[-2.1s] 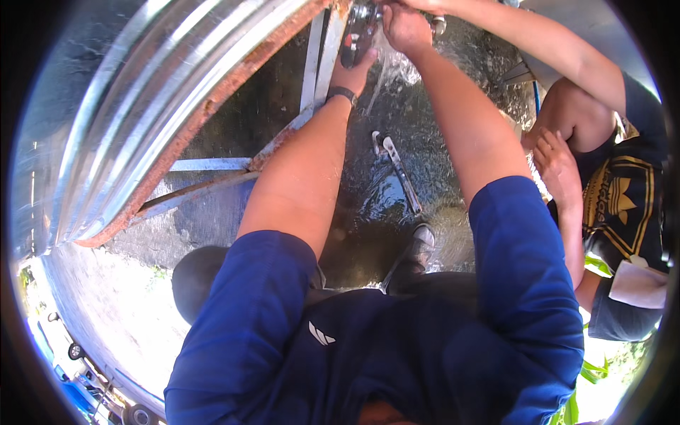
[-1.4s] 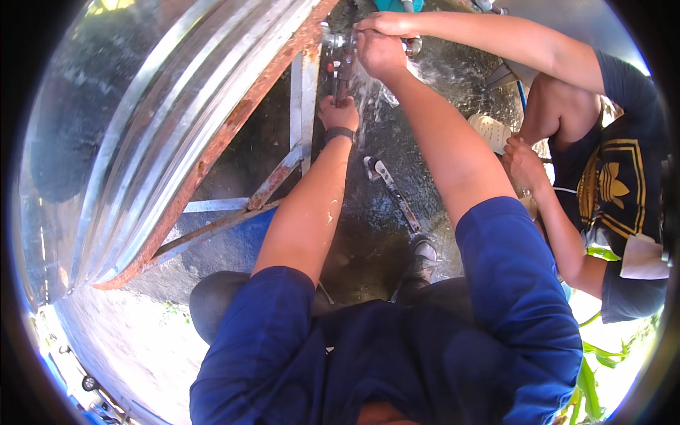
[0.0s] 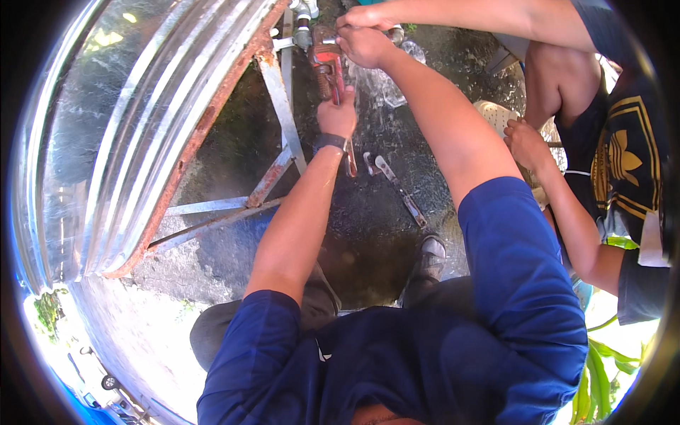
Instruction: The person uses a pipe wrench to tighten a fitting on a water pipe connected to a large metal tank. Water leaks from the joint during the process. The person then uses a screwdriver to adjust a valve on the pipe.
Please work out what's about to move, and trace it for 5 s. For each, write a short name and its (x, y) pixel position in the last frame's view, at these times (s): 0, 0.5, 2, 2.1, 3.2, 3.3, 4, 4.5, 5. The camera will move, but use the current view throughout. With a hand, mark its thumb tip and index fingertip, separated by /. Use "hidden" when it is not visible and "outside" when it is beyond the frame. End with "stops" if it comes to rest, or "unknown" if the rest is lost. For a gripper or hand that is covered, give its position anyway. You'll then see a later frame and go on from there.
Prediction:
red pipe wrench: (338, 96) (353, 134) (369, 173) stops
silver and black wrench: (398, 189) (398, 189) (398, 189) (398, 189) (398, 189) (398, 189) (401, 191) (424, 180) (336, 57)
left hand: (351, 87)/(349, 100) (372, 119)/(366, 130) (318, 49)/(312, 54) (318, 49)/(312, 55) (360, 60)/(341, 26) (362, 51)/(346, 22) (368, 39)/(362, 31) (384, 43)/(369, 23) (379, 51)/(360, 30)
right hand: (338, 39)/(343, 36) (345, 53)/(341, 37) (328, 52)/(337, 40) (327, 53)/(337, 40) (346, 49)/(336, 29) (353, 48)/(346, 28) (393, 184)/(402, 176) (399, 152)/(414, 165) (340, 65)/(330, 77)

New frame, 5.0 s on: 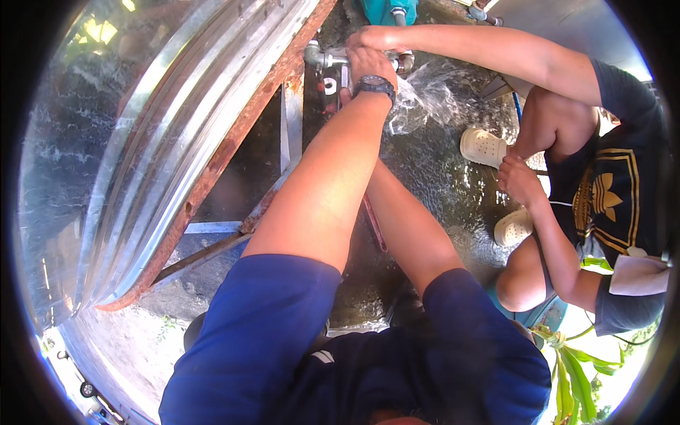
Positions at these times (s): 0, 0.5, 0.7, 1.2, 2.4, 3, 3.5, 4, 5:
silver and black wrench: (345, 78) (340, 67) (342, 62) (342, 62) hidden hidden hidden hidden (408, 161)
left hand: (383, 72)/(366, 48) (380, 72)/(367, 54) (385, 73)/(371, 55) (376, 62)/(366, 49) (365, 58)/(364, 48) (366, 63)/(363, 55) (363, 58)/(360, 54) (362, 59)/(359, 57) (349, 96)/(342, 67)
right hand: (346, 85)/(333, 96) (336, 69)/(325, 84) (341, 64)/(322, 88) (321, 56)/(335, 60) (312, 94)/(318, 85) (315, 90)/(317, 84) (320, 80)/(318, 83) (335, 92)/(328, 94) (343, 79)/(340, 58)

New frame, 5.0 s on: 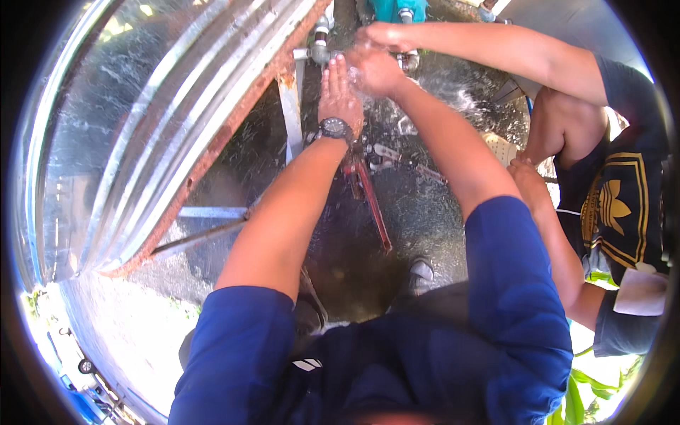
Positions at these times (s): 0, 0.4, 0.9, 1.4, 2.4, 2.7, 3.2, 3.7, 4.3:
left hand: (357, 96)/(350, 67) (338, 75)/(319, 82) (322, 51)/(323, 62) (324, 49)/(318, 71) (310, 49)/(321, 66) (305, 52)/(323, 59) (308, 49)/(325, 66) (302, 58)/(319, 57) (312, 48)/(319, 54)
right hand: (351, 79)/(349, 58) (344, 69)/(351, 60) (343, 69)/(347, 61) (340, 70)/(347, 62) (341, 66)/(347, 59) (338, 67)/(346, 59) (339, 67)/(345, 59) (337, 68)/(345, 61) (345, 67)/(349, 61)

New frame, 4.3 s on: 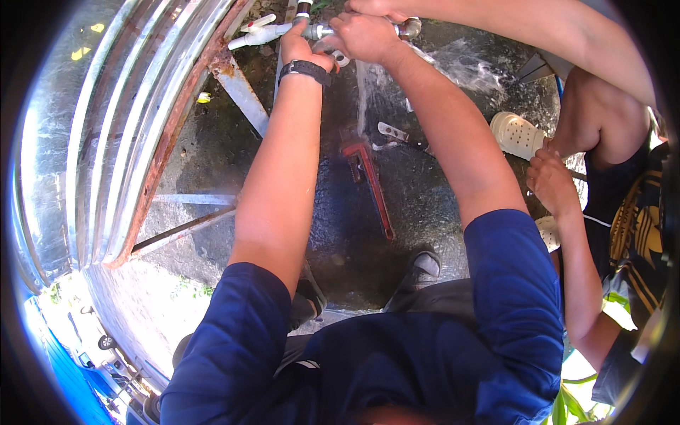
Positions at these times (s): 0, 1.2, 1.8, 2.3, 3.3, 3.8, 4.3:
silver and black wrench: (407, 139) (407, 139) (407, 139) (407, 139) (407, 139) (399, 137) (393, 132)
left hand: (300, 21)/(311, 27) (305, 28)/(313, 31) (290, 48)/(324, 49) (296, 39)/(325, 65) (344, 75)/(322, 72) (418, 151)/(404, 149) (413, 132)/(397, 146)
right hand: (338, 38)/(343, 32) (326, 41)/(339, 32) stops

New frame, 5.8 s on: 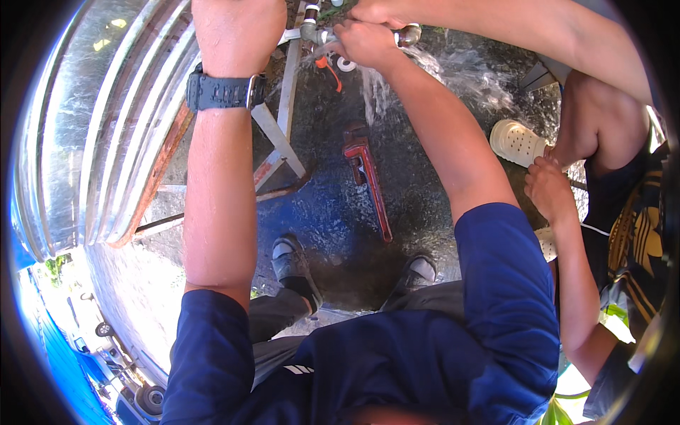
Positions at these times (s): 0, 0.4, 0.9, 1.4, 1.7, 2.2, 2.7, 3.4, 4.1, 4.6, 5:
silver and black wrench: hidden (300, 13) hidden hidden hidden hidden hidden hidden (383, 162) (374, 193) (380, 191)
left hand: outside outside outside outside outside outside outside (335, 9)/outside (384, 99)/(366, 86) (394, 63)/(374, 20) (385, 37)/(384, 29)
right hand: (333, 45)/(346, 36) (331, 46)/(340, 35) (339, 42)/(344, 37) (339, 43)/(343, 36) (340, 41)/(344, 35) (339, 42)/(345, 37) (343, 40)/(346, 36) (341, 42)/(345, 35) (352, 39)/(356, 32) (394, 50)/(384, 31) (398, 170)/(409, 186)

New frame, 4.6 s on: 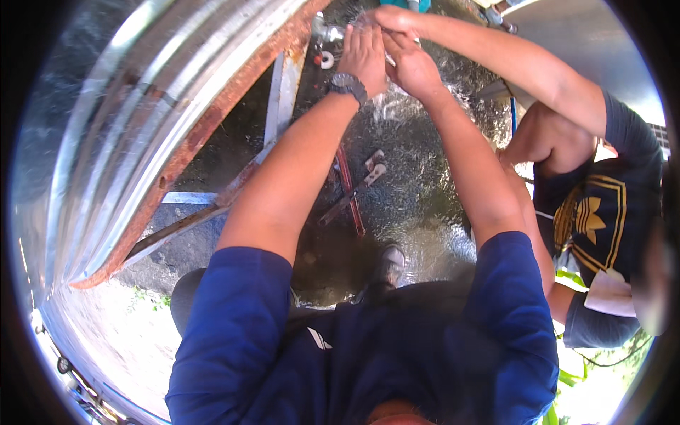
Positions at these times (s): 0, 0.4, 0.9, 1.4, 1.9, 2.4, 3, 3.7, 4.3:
silver and black wrench: (356, 191) (359, 188) (415, 137) outside outside outside outside (452, 128) (438, 163)
left hand: (381, 68)/(375, 26) (378, 43)/(377, 35) (375, 43)/(373, 36) (381, 44)/(378, 31) (378, 43)/(379, 34) (377, 43)/(378, 32) (374, 43)/(373, 35) (368, 40)/(369, 36) (389, 46)/(382, 30)
right hand: (387, 58)/(382, 39) (364, 167)/(373, 182) (418, 121)/(416, 122) outside outside outside outside (450, 95)/(432, 102) (466, 145)/(442, 147)

